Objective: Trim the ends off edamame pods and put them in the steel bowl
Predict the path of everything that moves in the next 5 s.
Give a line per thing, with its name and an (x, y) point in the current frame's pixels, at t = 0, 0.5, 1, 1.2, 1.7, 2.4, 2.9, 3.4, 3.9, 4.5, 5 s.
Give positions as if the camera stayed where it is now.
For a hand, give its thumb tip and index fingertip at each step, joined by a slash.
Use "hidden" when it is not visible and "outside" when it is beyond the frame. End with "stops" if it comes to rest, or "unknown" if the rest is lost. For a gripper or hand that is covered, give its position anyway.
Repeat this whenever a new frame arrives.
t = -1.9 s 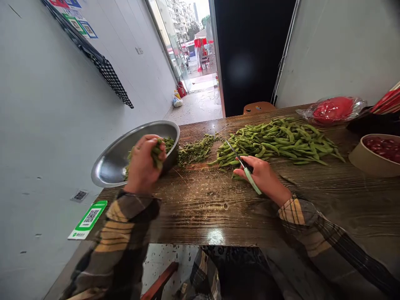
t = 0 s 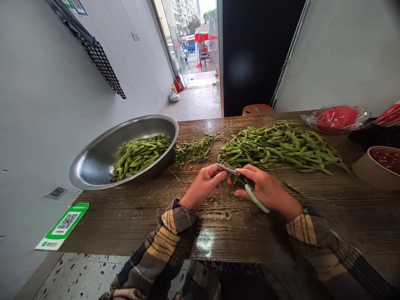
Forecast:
scissors with mint-green handles: (242, 182) (243, 181) (247, 179) (245, 179) (244, 180) (252, 171) (249, 175) (247, 180) stops
green edamame pod: (224, 175) (224, 176) (212, 162) (217, 163) (216, 164) hidden hidden hidden hidden hidden hidden
green edamame pod: hidden hidden hidden hidden hidden (229, 172) (222, 165) (228, 171) (219, 165) (222, 164) (223, 165)
left hand: (230, 173)/(233, 174) (228, 172)/(229, 175) (213, 162)/(212, 160) (218, 165)/(216, 162) (215, 165)/(216, 163) (229, 175)/(229, 174) (222, 166)/(223, 164) (230, 170)/(231, 169) (221, 165)/(218, 167) (220, 165)/(218, 164) (219, 165)/(217, 163)
right hand: (235, 193)/(232, 174) (235, 188)/(234, 175) (237, 185)/(236, 168) (235, 187)/(235, 170) (236, 188)/(234, 175) (241, 175)/(241, 163) (239, 182)/(239, 166) (237, 187)/(236, 171) (237, 184)/(237, 170) (237, 186)/(235, 170) (236, 186)/(234, 173)

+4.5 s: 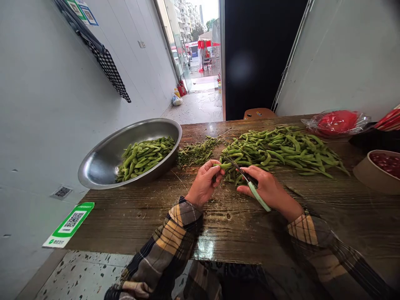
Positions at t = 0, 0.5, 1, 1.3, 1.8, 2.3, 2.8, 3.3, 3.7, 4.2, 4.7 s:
green edamame pod: hidden hidden hidden (229, 180) (219, 170) (222, 172) (224, 175) (218, 176) (217, 171) (218, 174) (219, 175)
left hand: (222, 167)/(220, 166) (221, 166)/(219, 165) (221, 165)/(220, 168) (229, 182)/(231, 181) (223, 165)/(220, 170) (225, 166)/(223, 173) (230, 169)/(227, 175) (225, 167)/(224, 169) (225, 167)/(223, 165) (228, 169)/(226, 169) (228, 170)/(226, 169)
right hand: (238, 188)/(236, 172) (237, 188)/(236, 175) (240, 180)/(240, 168) (240, 181)/(240, 170) (239, 187)/(239, 171) (239, 187)/(239, 170) (237, 191)/(235, 176) (238, 186)/(236, 174) (237, 188)/(237, 172) stops

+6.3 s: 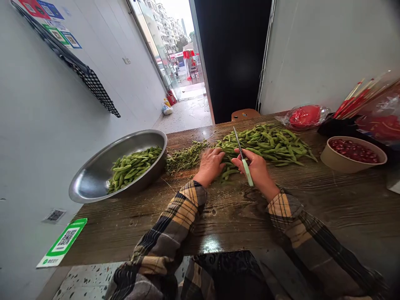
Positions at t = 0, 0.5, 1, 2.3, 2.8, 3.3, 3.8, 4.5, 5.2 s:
scissors with mint-green handles: (243, 158) (242, 159) (238, 163) (225, 180) (224, 181) (225, 183) (226, 179) (227, 180) (228, 177)
green edamame pod: hidden hidden (209, 177) (208, 175) (207, 178) (206, 178) (199, 168) (200, 168) hidden
left hand: (224, 164)/(226, 156) (208, 174)/(213, 169) (210, 178)/(212, 177) (209, 174)/(211, 176) (213, 177)/(212, 178) (211, 177)/(208, 182) (199, 170)/(199, 169) (195, 168)/(196, 167) (204, 177)/(203, 179)
right hand: (233, 160)/(233, 152) (231, 161)/(232, 154) (227, 166)/(229, 158) (219, 190)/(216, 172) (219, 190)/(217, 175) (220, 189)/(219, 178) (219, 190)/(219, 173) (219, 186)/(219, 174) (221, 183)/(221, 170)

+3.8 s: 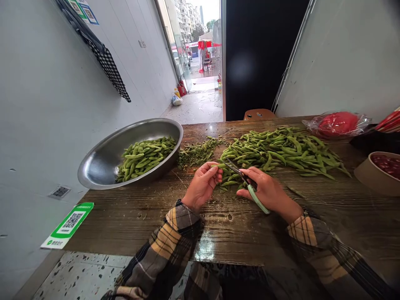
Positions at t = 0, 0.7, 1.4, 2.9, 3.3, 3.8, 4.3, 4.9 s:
green edamame pod: hidden hidden (220, 178) (218, 167) (220, 168) (225, 169) (214, 171) hidden
left hand: (220, 168)/(219, 166) (215, 165)/(214, 165) (221, 176)/(219, 178) (221, 169)/(220, 170) (221, 170)/(220, 168) (225, 172)/(224, 169) (211, 165)/(211, 167) (222, 183)/(223, 181)

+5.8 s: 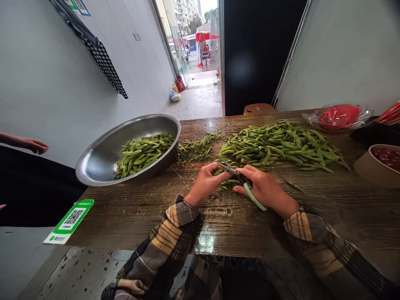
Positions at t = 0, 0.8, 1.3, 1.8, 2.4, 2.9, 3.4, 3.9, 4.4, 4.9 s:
scissors with mint-green handles: (241, 180) (242, 178) (243, 180) (248, 174) (248, 176) (243, 180) (244, 182) (243, 177) (243, 179) (244, 181)
green edamame pod: (219, 172) (215, 164) (217, 169) (221, 174) hidden hidden hidden hidden hidden hidden
green edamame pod: hidden hidden hidden hidden (213, 168) (217, 171) (217, 171) (214, 165) (221, 169) (225, 173)
left hand: (232, 174)/(232, 171) (219, 164)/(216, 164) (223, 167)/(219, 167) (228, 177)/(226, 175) (224, 168)/(223, 169) (229, 174)/(230, 172) (229, 175)/(227, 176) (218, 167)/(214, 164) (226, 170)/(223, 169) (232, 174)/(229, 173)
right hand: (235, 188)/(234, 173) (235, 188)/(235, 170) (236, 187)/(236, 173) (239, 178)/(241, 165) (238, 182)/(239, 167) (236, 193)/(234, 175) (238, 191)/(235, 178) (235, 189)/(235, 171) stops

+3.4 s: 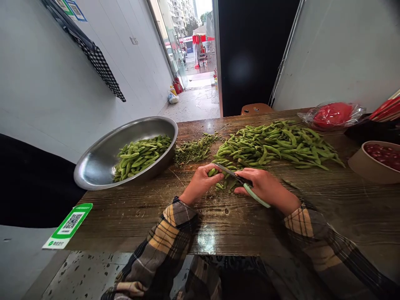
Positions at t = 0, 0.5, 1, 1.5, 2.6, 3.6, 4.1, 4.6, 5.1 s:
green edamame pod: (214, 172) (211, 165) (217, 170) (222, 173) hidden hidden hidden hidden hidden
left hand: (226, 175)/(225, 176) (215, 167)/(211, 164) (223, 170)/(220, 169) (228, 174)/(226, 174) (222, 175)/(225, 172) (227, 174)/(227, 175) (217, 165)/(213, 164) (223, 169)/(220, 170) (207, 161)/(206, 161)
right hand: (236, 191)/(232, 178) (233, 189)/(232, 171) (231, 190)/(232, 170) (231, 187)/(231, 171) (233, 180)/(234, 168) (232, 189)/(232, 178) (232, 188)/(232, 171) (232, 187)/(231, 175) (235, 180)/(234, 168)

